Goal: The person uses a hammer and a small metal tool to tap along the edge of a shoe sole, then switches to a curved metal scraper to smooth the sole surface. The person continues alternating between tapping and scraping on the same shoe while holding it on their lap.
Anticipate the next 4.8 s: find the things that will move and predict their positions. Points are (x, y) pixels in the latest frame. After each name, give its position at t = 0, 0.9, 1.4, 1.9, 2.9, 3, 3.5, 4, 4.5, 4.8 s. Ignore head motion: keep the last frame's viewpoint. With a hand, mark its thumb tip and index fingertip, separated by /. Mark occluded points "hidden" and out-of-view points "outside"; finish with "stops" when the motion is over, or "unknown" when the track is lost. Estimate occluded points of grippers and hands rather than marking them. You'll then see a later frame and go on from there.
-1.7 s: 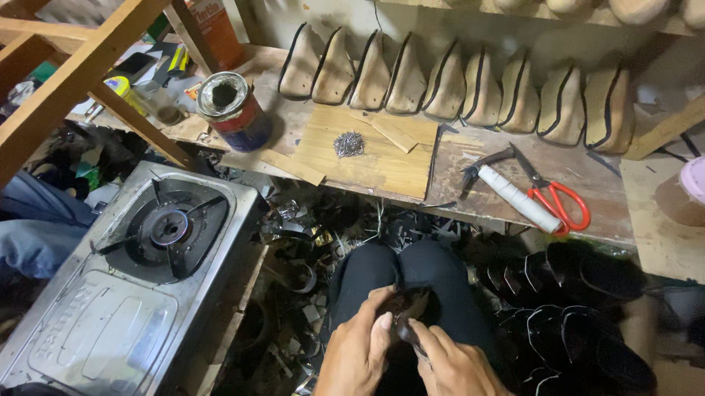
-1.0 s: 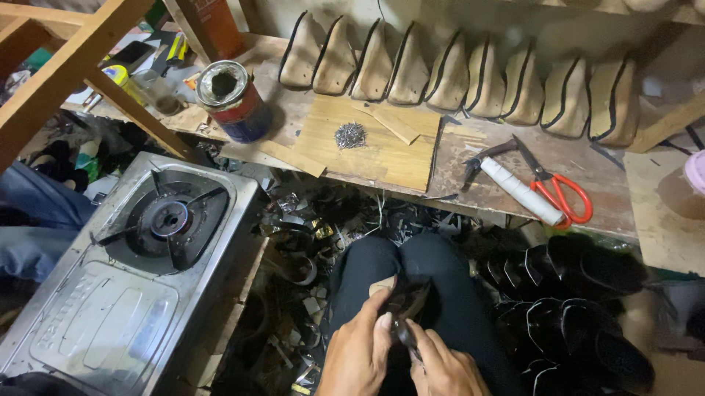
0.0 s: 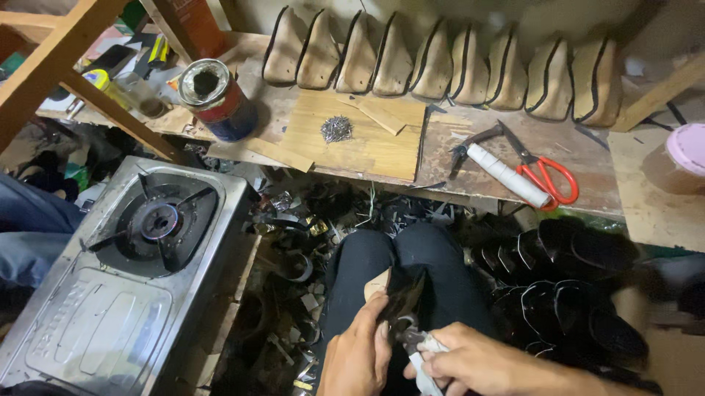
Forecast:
dark brown leather shoe on a wooden last: (394, 310) (394, 289) (377, 278) (367, 271) (361, 287) (363, 276) (353, 248) (384, 237) (388, 241) (388, 247)
metal pincers with white-wrapped handles: (420, 352) (416, 334) (415, 315) (410, 322) (411, 179) (387, 143) (390, 123) (398, 133) stops
hammer with white-wrapped handle: (500, 172) (500, 172) (500, 172) (500, 172) (500, 172) (500, 172) (500, 172) (487, 158) (451, 274) (497, 279)
left hand: (384, 328)/(381, 296) (384, 303)/(381, 278) (354, 276)/(354, 257) (343, 275)/(343, 253) (348, 269)/(357, 260) (351, 254)/(358, 241) (341, 223)/(333, 217) (368, 177)/(387, 196) (374, 174)/(393, 200) (374, 180)/(393, 205)
right hand: (432, 370)/(419, 377) (418, 332)/(416, 324) (407, 310)/(403, 300) (399, 314)/(405, 312) (396, 171)/(385, 153) (380, 133)/(375, 128) (362, 112)/(373, 93) (452, 131)/(454, 110) (424, 243)/(436, 232) (455, 246)/(454, 218)

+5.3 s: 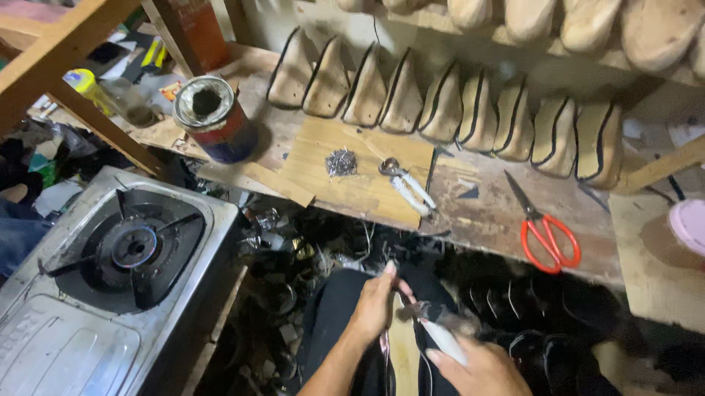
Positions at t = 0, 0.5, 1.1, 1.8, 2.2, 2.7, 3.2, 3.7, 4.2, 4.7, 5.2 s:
dark brown leather shoe on a wooden last: (403, 348) (411, 341) (408, 344) (412, 365) outside outside outside (433, 335) (441, 353) (422, 373) (419, 367)
hammer with white-wrapped handle: (444, 339) (540, 324) (438, 314) (488, 327) (511, 383) (503, 292) (535, 246) (535, 246) (535, 246) (535, 246) (522, 250)
left hand: (390, 262)/(409, 293) (386, 262)/(414, 282) (375, 253)/(404, 254) (403, 311)/(409, 294) outside/(441, 386) outside/(443, 382) (399, 364)/(396, 331) (406, 277)/(445, 271) (419, 299)/(451, 288) (404, 315)/(424, 305) (398, 295)/(433, 308)
right hand: (448, 345)/(454, 330) (493, 330)/(490, 327) (447, 338)/(443, 307) (481, 352)/(484, 319) (502, 390)/(506, 356) (506, 330)/(503, 288) (494, 320)/(490, 297) (425, 364)/(419, 349) (432, 381)/(428, 360) (501, 350)/(514, 317) (527, 259)/(525, 235)

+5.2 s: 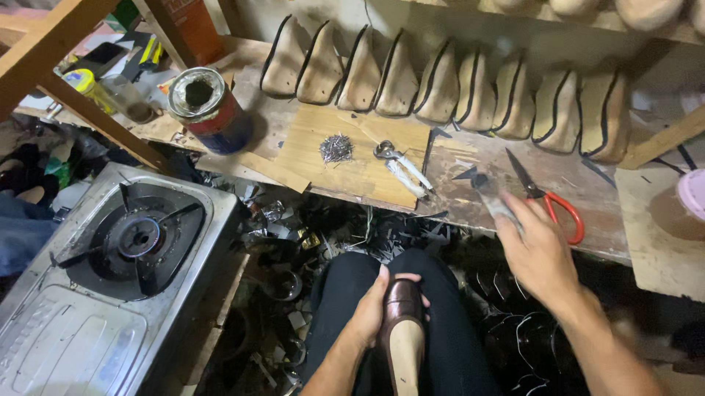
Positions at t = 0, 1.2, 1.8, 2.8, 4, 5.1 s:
dark brown leather shoe on a wooden last: (403, 335) (397, 323) (398, 330) (404, 350) (425, 364) (429, 369)
hammer with white-wrapped handle: (503, 213) (447, 321) (438, 303) (500, 229) stops
left hand: (382, 266)/(418, 278) (376, 257)/(412, 275) (375, 261)/(411, 277) (377, 284)/(389, 268) (434, 356)/(413, 286) (438, 365)/(423, 291)
right hand: (504, 220)/(502, 196) (456, 331)/(451, 314) (451, 319)/(447, 302) (424, 377)/(427, 359) (452, 331)/(438, 306) (449, 330)/(437, 310)

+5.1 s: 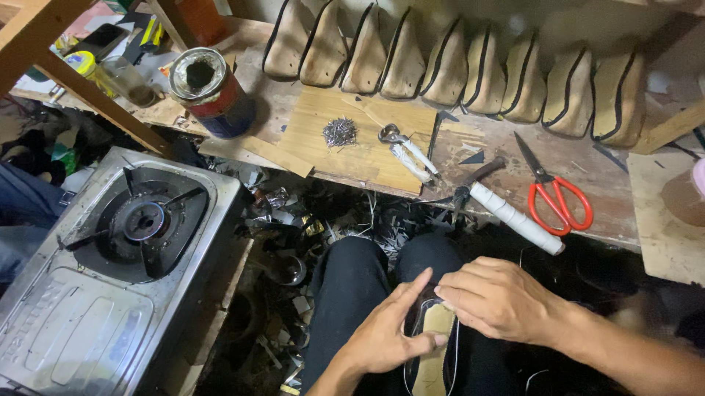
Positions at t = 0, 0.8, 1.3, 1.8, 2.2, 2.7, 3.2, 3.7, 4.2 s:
dark brown leather shoe on a wooden last: (432, 348) (424, 336) (417, 338) (425, 342) (417, 340) (411, 330) (379, 324) (412, 338) (391, 339)
metal pincers with white-wrapped handles: (408, 152) (408, 152) (408, 152) (408, 152) (408, 152) (406, 152) (450, 154) (443, 334) (432, 325)
left hand: (441, 344)/(427, 272) (437, 342)/(416, 272) (422, 369)/(406, 286) (428, 358)/(423, 296) (411, 351)/(399, 283) (420, 319)/(397, 262) (380, 309)/(357, 259) (414, 326)/(391, 267) (394, 324)/(368, 268)
right hand: (453, 309)/(441, 289) (433, 335)/(425, 283) (422, 349)/(412, 297) (428, 355)/(417, 315) (420, 337)/(403, 292) (418, 175)/(423, 144) (471, 183)/(476, 149) (451, 351)/(438, 348) (427, 338)/(417, 341)

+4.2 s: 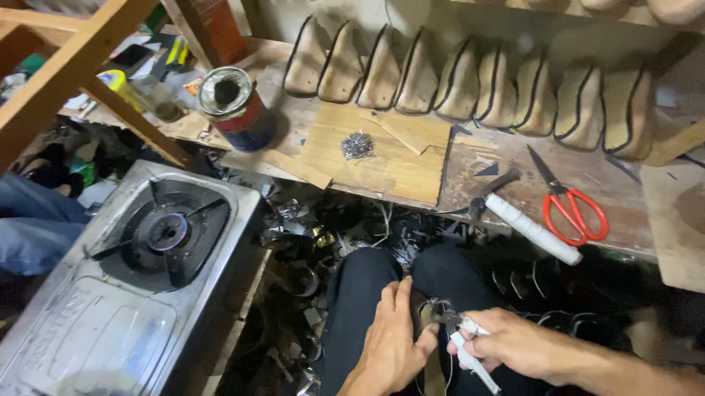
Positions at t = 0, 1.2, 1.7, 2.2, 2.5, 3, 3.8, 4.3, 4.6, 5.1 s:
dark brown leather shoe on a wooden last: (430, 345) (417, 327) (423, 319) (465, 330) (459, 331) (440, 326) (438, 346) (465, 357) (473, 350) (440, 303)
metal pincers with white-wrapped handles: (462, 334) (398, 138) (458, 317) (526, 329) (517, 326) (461, 332) (481, 363) (511, 372) (510, 370) (511, 353)
left hand: (432, 331)/(403, 276) (420, 320)/(399, 270) (427, 316)/(402, 265) (475, 345)/(451, 280) (472, 342)/(447, 279) (444, 323)/(423, 272) (422, 324)/(419, 288) (456, 356)/(453, 309) (470, 346)/(467, 296) (424, 329)/(414, 286)
right hand: (465, 345)/(453, 348) (408, 148)/(402, 139) (465, 336)/(461, 341) (531, 349)/(514, 352) (521, 343)/(525, 354) (451, 333)/(455, 309) (480, 375)/(465, 348) (524, 381)/(503, 383) (508, 376)/(497, 377) (499, 364)/(483, 342)

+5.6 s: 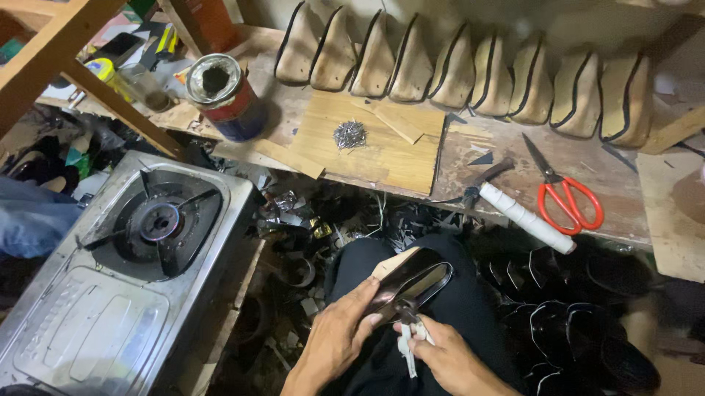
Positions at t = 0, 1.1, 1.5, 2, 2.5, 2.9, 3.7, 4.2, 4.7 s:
dark brown leather shoe on a wooden last: (403, 287) (407, 282) (411, 279) (411, 271) (411, 269) (418, 270) (410, 258) (416, 266) (421, 263)
metal pincers with white-wrapped handles: (411, 330) (414, 318) (418, 311) (422, 304) (433, 292) (453, 293) (451, 280) (459, 283) (443, 283)
left hand: (376, 318)/(375, 282) (387, 297)/(391, 277) (391, 294)/(395, 273) (397, 283)/(401, 263) (403, 279)/(406, 257) (412, 280)/(412, 256) (407, 265)/(408, 243) (413, 265)/(409, 245) (418, 266)/(415, 238)
right hand: (412, 339)/(398, 320) (426, 331)/(419, 298) (429, 326)/(421, 298) (435, 315)/(429, 286) (442, 304)/(438, 278) (458, 302)/(446, 274) (449, 283)/(453, 264) (456, 295)/(455, 275) (447, 289)/(452, 290)

